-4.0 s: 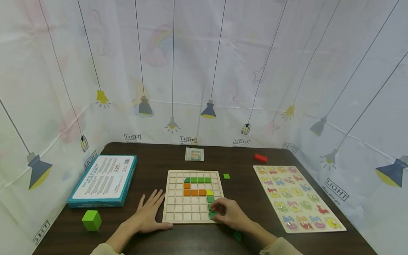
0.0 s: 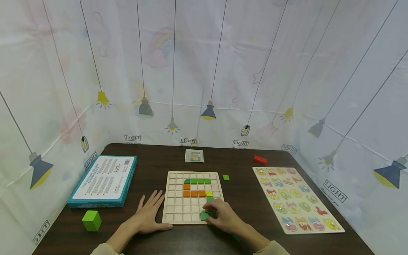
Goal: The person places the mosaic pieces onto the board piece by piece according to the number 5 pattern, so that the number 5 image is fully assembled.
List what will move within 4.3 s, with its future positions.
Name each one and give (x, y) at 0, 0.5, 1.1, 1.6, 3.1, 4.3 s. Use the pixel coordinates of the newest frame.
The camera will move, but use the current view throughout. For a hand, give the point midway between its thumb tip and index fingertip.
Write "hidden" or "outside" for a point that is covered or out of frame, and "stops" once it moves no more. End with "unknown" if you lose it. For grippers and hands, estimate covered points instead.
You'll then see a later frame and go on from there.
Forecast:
dark green square tile: (235, 225) (235, 225) (235, 225) (235, 225) (233, 211) (195, 211)
right hand: (212, 211) (211, 211) (224, 201) (237, 208) (240, 206) (204, 205)

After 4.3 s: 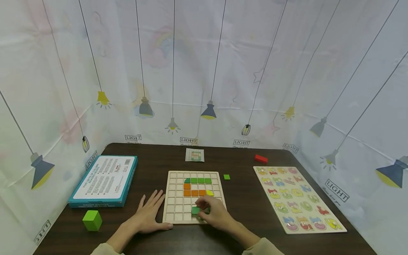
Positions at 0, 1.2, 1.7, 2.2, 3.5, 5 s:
dark green quarter-circle tile: (237, 236) (237, 236) (237, 236) (237, 236) (231, 235) (189, 213)
right hand: (204, 205) (213, 203) (231, 202) (237, 215) (237, 230) (198, 210)

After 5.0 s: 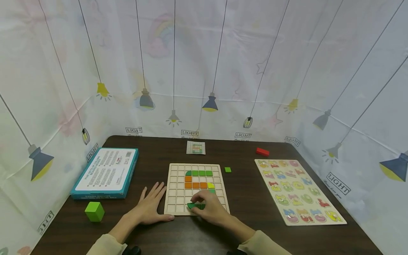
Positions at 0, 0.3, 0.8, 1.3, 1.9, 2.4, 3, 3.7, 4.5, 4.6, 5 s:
light green square tile: (228, 169) (228, 169) (228, 169) (228, 169) (228, 170) (228, 170) (225, 174) (220, 171) (188, 188) (185, 190) (188, 197)
right hand: (199, 202) (197, 206) (196, 205) (197, 204) (224, 169) (233, 167) (234, 171) (228, 168) (197, 184) (196, 186) (196, 192)

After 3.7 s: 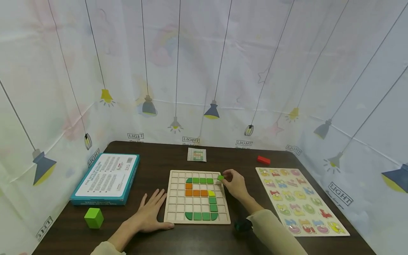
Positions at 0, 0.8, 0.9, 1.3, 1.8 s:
light green square tile: (221, 178) (188, 195) (186, 197) (188, 204) hidden
right hand: (229, 175) (198, 191) (196, 193) (197, 199) unknown

